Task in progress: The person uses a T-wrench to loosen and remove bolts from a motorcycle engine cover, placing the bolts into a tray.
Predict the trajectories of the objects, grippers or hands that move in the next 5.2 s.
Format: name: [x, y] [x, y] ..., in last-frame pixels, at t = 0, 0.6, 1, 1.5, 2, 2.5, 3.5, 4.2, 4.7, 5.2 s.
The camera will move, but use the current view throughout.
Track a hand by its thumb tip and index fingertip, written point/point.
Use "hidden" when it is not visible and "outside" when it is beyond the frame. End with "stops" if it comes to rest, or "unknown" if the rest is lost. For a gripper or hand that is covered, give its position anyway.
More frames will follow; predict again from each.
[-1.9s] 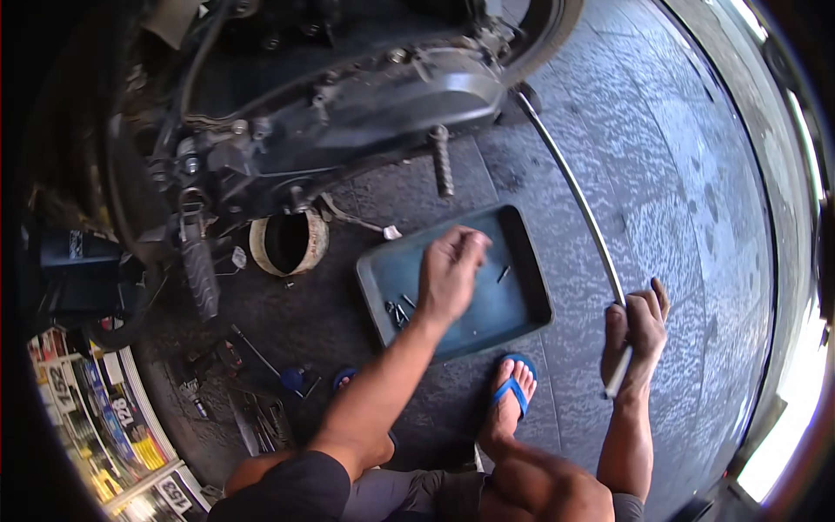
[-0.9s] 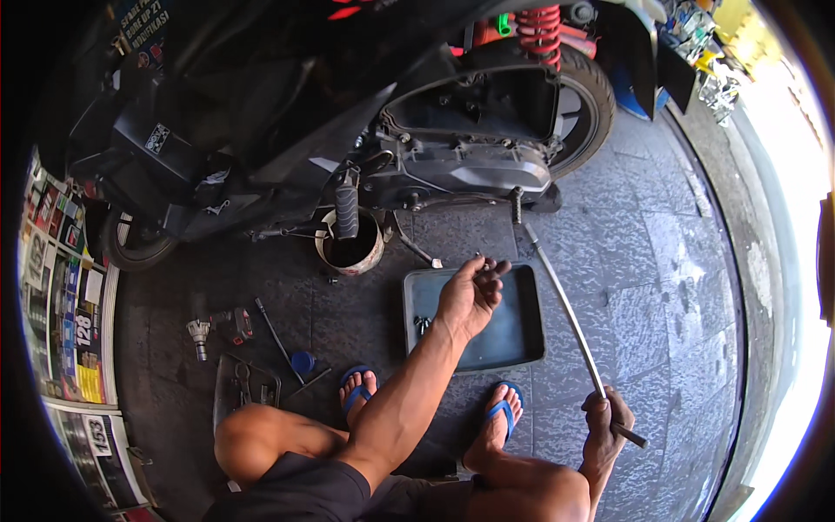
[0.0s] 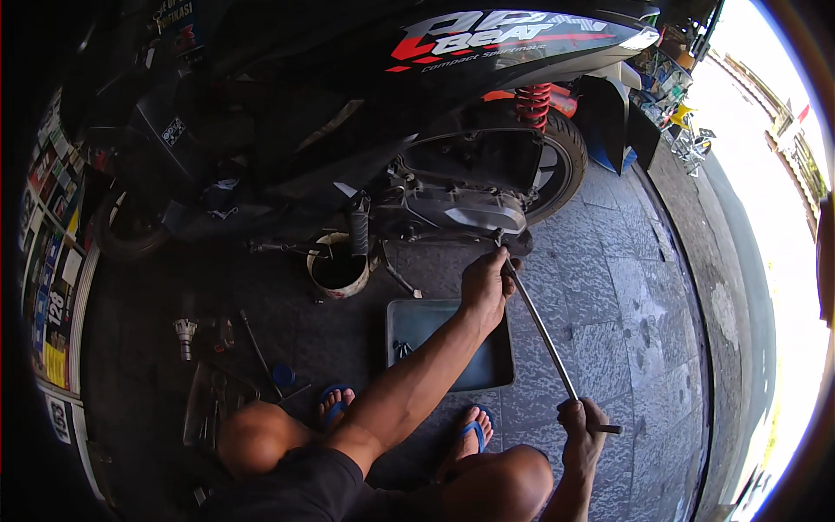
steel T-handle socket wrench: [545, 339] [552, 275] [537, 273] [521, 279] [515, 275] [524, 271] [519, 273] [527, 261] [541, 313] [548, 379]
small metal bolt: [500, 236] [503, 198] [506, 193] hidden hidden hidden hidden hidden hidden hidden
left hand: [504, 248]/[511, 256] [526, 220]/[524, 214] [538, 262]/[542, 271] [533, 312]/[531, 328] [533, 305]/[528, 320] [545, 290]/[537, 301] [534, 288]/[532, 304] [550, 301]/[568, 303] [438, 328]/[431, 331] [439, 355]/[434, 353]
right hand: [578, 400]/[561, 411] [579, 312]/[569, 331] [558, 318]/[544, 334] [545, 352]/[546, 336] [531, 355]/[546, 330] [482, 400]/[471, 397] [540, 351]/[563, 324] [515, 323]/[550, 306] [549, 365]/[553, 356] [554, 432]/[554, 426]

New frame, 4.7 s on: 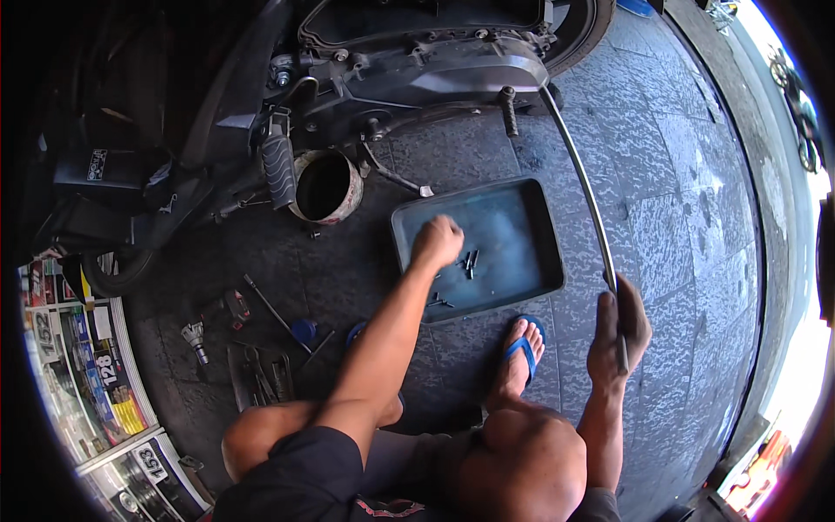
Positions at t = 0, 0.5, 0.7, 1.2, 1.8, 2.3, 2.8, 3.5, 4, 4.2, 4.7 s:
steel T-handle socket wrench: [594, 211] [607, 296] [572, 310] [559, 303] [572, 172] [535, 161] [479, 169] stops
small metal bolt: hidden hidden [480, 217] [486, 191] [439, 69] [423, 60] hidden hidden hidden hidden hidden
left hand: [462, 229]/[456, 233] [474, 256]/[467, 254] [484, 220]/[484, 228] [488, 190]/[497, 201] [475, 77]/[484, 79] [455, 72]/[461, 75] [526, 226]/[530, 266] [534, 215]/[525, 230] [525, 211]/[515, 223] [522, 207]/[516, 222] [513, 202]/[511, 226]
right hand: [608, 294]/[614, 276] [612, 372]/[614, 359] [593, 376]/[594, 362] [590, 379]/[593, 363] [625, 259]/[627, 237] [584, 248]/[585, 230] [510, 267]/[467, 279] [430, 366]/[429, 363] [442, 368]/[435, 357] [447, 364]/[441, 352] [512, 336]/[523, 315]

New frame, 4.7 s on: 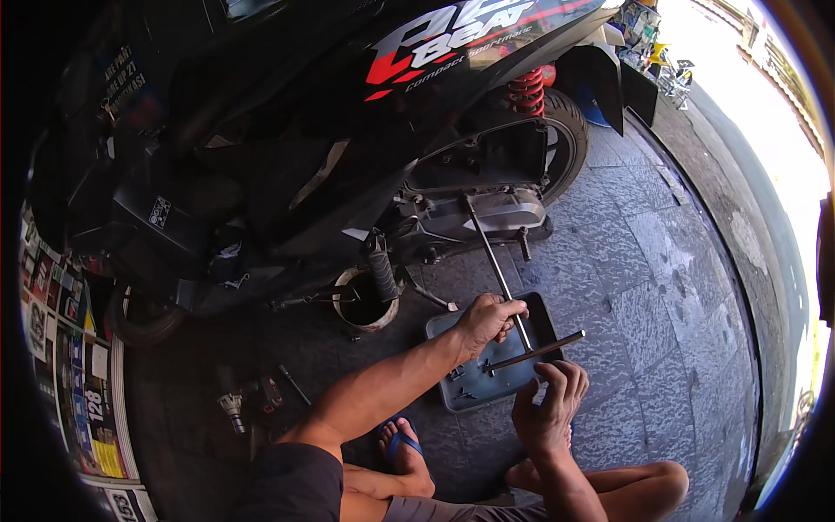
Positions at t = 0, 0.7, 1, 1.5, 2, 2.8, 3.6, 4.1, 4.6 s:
steel T-handle socket wrench: [502, 281] [497, 283] [499, 280] [569, 369] [557, 381] [505, 355] [495, 339] [479, 296] [462, 288]
small metal bolt: hidden hidden hidden hidden hidden [452, 269] [444, 247] [425, 208] hidden
left hand: [525, 302]/[524, 318] [473, 301]/[520, 325] [470, 301]/[518, 322] [482, 371]/[473, 371] [486, 372]/[482, 372] [459, 267]/[460, 283] [457, 245]/[457, 259] [450, 228]/[450, 232] [491, 336]/[503, 357]
right hand: [536, 385]/[543, 364] [503, 352]/[520, 332] [506, 348]/[520, 325] [591, 416]/[599, 422] [577, 440]/[582, 446] [534, 415]/[539, 417] [521, 400]/[528, 402] [502, 356]/[512, 363] [508, 343]/[473, 360]

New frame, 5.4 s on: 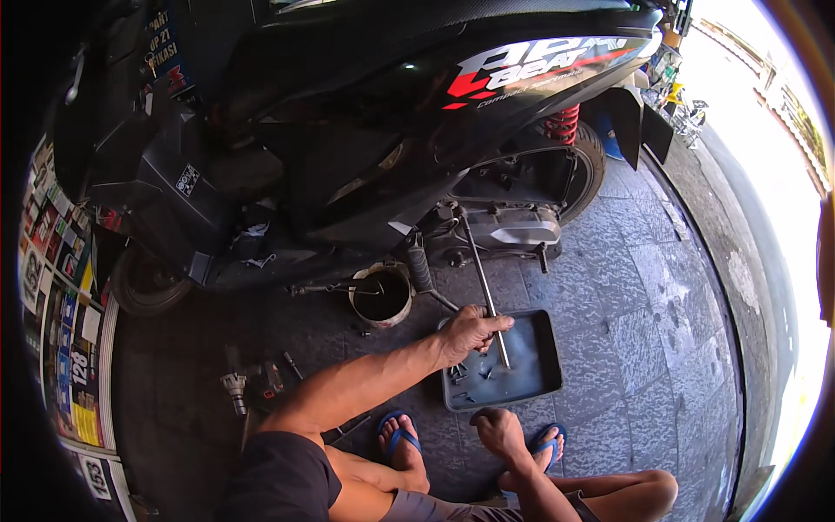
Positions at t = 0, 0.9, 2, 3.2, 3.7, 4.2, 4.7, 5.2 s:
steel T-handle socket wrench: [487, 291] [487, 291] [487, 293] [565, 380] [526, 366] [514, 328] [507, 318] [507, 317]
small metal bolt: hidden hidden hidden hidden [493, 293] [530, 269] [529, 260] [527, 258]
left hand: [510, 315]/[502, 327] [508, 307]/[502, 321] [409, 289]/[462, 312] [486, 344]/[484, 349] [491, 286]/[496, 296] [490, 250]/[495, 258] [490, 240]/[494, 247] [490, 240]/[495, 247]
right hand: [481, 419]/[475, 420] [465, 428]/[461, 421] [460, 361]/[513, 318] [579, 417]/[579, 422] [560, 396]/[558, 395] [543, 363]/[536, 365] [536, 354]/[530, 357] [532, 353]/[526, 353]

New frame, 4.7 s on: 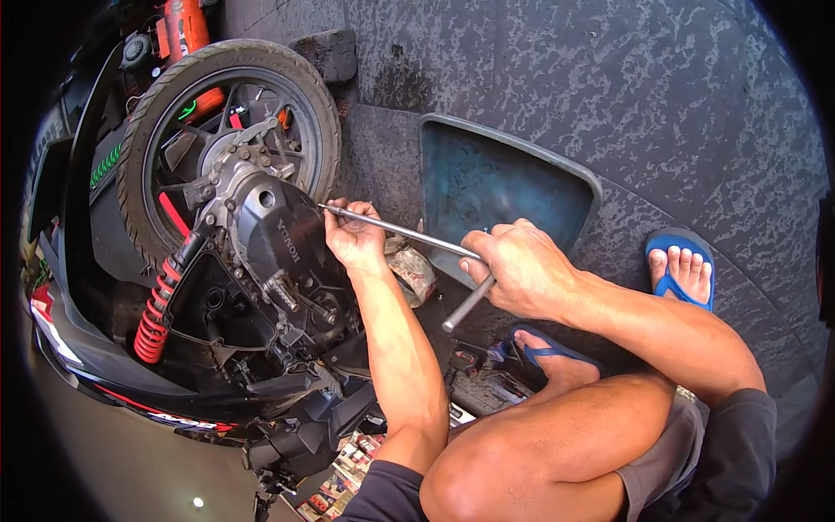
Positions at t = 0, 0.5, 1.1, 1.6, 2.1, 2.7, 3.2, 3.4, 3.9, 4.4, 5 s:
steel T-handle socket wrench: [417, 236] [416, 235] [401, 235] [392, 234] [394, 233] [390, 235] [390, 238] [391, 239] [398, 233] [387, 247] [388, 242]
left hand: [324, 207]/[331, 203] [323, 208]/[328, 206] [405, 227]/[451, 210] [426, 227]/[455, 240] [416, 230]/[441, 240] [405, 228]/[420, 236] [391, 229]/[406, 235] [389, 227]/[404, 233] [396, 223]/[413, 229] [321, 292]/[356, 255] [321, 298]/[357, 271]
right hand: [470, 265]/[480, 257] [468, 262]/[475, 252] [454, 247]/[456, 266] [504, 290]/[471, 268] [545, 351]/[550, 340] [543, 332]/[540, 319] [541, 331]/[526, 307] [536, 333]/[526, 311] [512, 332]/[482, 309] [407, 289]/[430, 215] [418, 280]/[436, 247]

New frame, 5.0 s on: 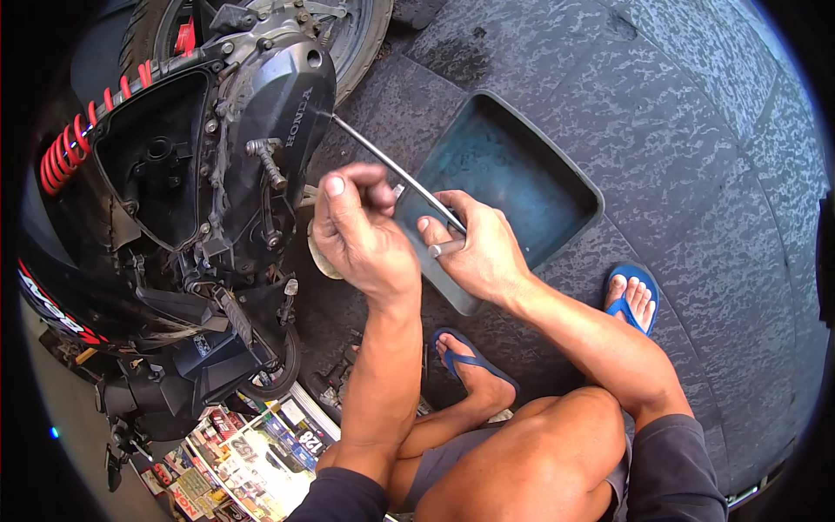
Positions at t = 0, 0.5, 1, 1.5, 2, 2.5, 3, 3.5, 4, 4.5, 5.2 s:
steel T-handle socket wrench: [402, 174] [475, 198] [449, 253] [446, 251] [397, 229] [391, 228] [383, 234] [378, 222] [393, 212] [411, 195] [399, 211]
small metal bolt: hidden [444, 243] [353, 189] [353, 200] [317, 166] [319, 166] hidden hidden hidden hidden hidden
left hand: [328, 184]/[382, 176] [440, 244]/[435, 242] [352, 190]/[360, 191] [346, 195]/[355, 197] [306, 183]/[318, 179] [304, 178]/[313, 175] [408, 235]/[445, 253] [423, 231]/[442, 256] [453, 242]/[473, 260] [458, 253]/[474, 269] [439, 245]/[457, 262]
right hand: [422, 221]/[442, 202] [523, 244]/[518, 232] [511, 283]/[505, 273] [506, 286]/[505, 269] [459, 261]/[461, 257] [446, 264]/[447, 256] [426, 253]/[414, 278] [463, 332]/[440, 302] [464, 291]/[477, 294] [484, 288]/[491, 259] [474, 291]/[470, 256]

